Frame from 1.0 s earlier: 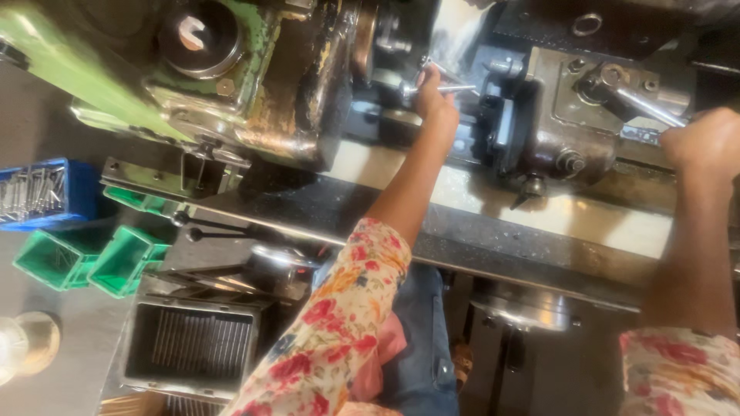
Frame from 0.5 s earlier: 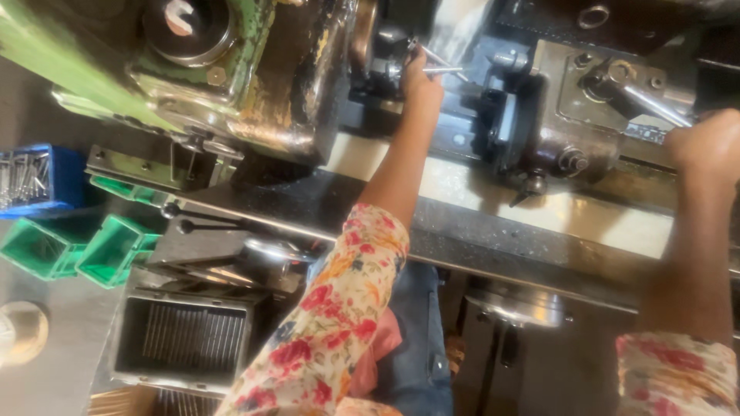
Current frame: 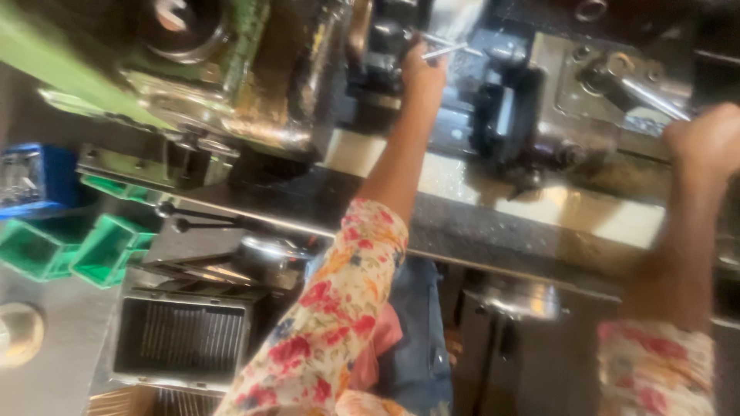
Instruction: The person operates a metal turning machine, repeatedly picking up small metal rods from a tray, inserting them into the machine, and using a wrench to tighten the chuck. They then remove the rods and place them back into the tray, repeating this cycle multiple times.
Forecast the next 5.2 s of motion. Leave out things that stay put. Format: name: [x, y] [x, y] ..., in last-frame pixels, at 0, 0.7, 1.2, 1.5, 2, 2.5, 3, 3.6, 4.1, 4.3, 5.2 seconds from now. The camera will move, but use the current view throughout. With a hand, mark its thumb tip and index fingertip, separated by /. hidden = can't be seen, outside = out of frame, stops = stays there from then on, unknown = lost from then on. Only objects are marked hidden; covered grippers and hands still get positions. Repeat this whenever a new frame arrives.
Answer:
steel rod: [443, 51] [442, 49] [376, 163] [331, 240] [353, 296] [350, 315] [351, 339] [353, 370] [207, 301] hidden hidden
small metal clamp: hidden hidden hidden [331, 242] [353, 296] [350, 315] [359, 348] [410, 346] [491, 343] [480, 337] [474, 307]
left hand: [449, 44]/[421, 32] [449, 33]/[420, 21] outside [357, 243]/[340, 227] [374, 299]/[370, 297] [367, 309]/[366, 313] [332, 316]/[339, 322] [355, 343]/[368, 351] [208, 302]/[197, 290] [200, 299]/[177, 292] [206, 401]/[184, 384]
right hand: [687, 125]/[694, 123] [673, 140]/[688, 134] [460, 294]/[454, 276] [505, 237]/[512, 230] [400, 301]/[386, 303] [393, 323]/[387, 319] [337, 360]/[353, 359] [396, 336]/[399, 330] [470, 333]/[485, 328] [463, 334]/[477, 328] [455, 309]/[470, 300]

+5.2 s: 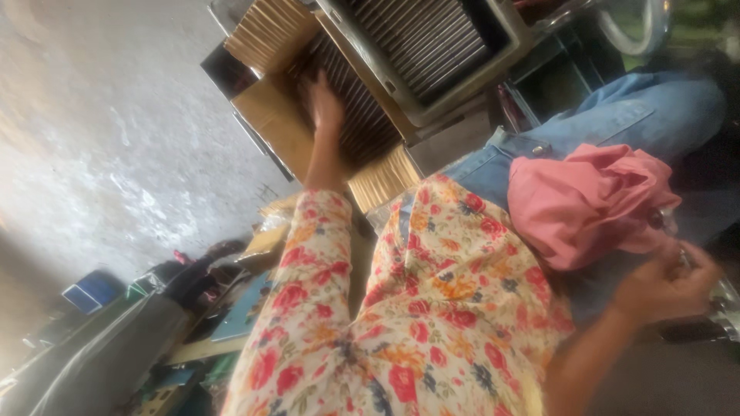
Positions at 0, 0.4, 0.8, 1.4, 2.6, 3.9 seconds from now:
steel rod: hidden hidden hidden [615, 190] [590, 141] [555, 146]
small metal clamp: [682, 262] [672, 259] [665, 245] hidden hidden [633, 210]
left hand: [328, 84]/[318, 47] [345, 52]/[329, 18] [330, 68]/[329, 48] [624, 194]/[674, 164] [586, 156]/[589, 145] [572, 141]/[571, 155]
right hand: [665, 247]/[677, 250] [656, 247]/[664, 251] [650, 228]/[658, 237] [696, 230]/[694, 231] [602, 182]/[580, 192] [627, 212]/[658, 220]

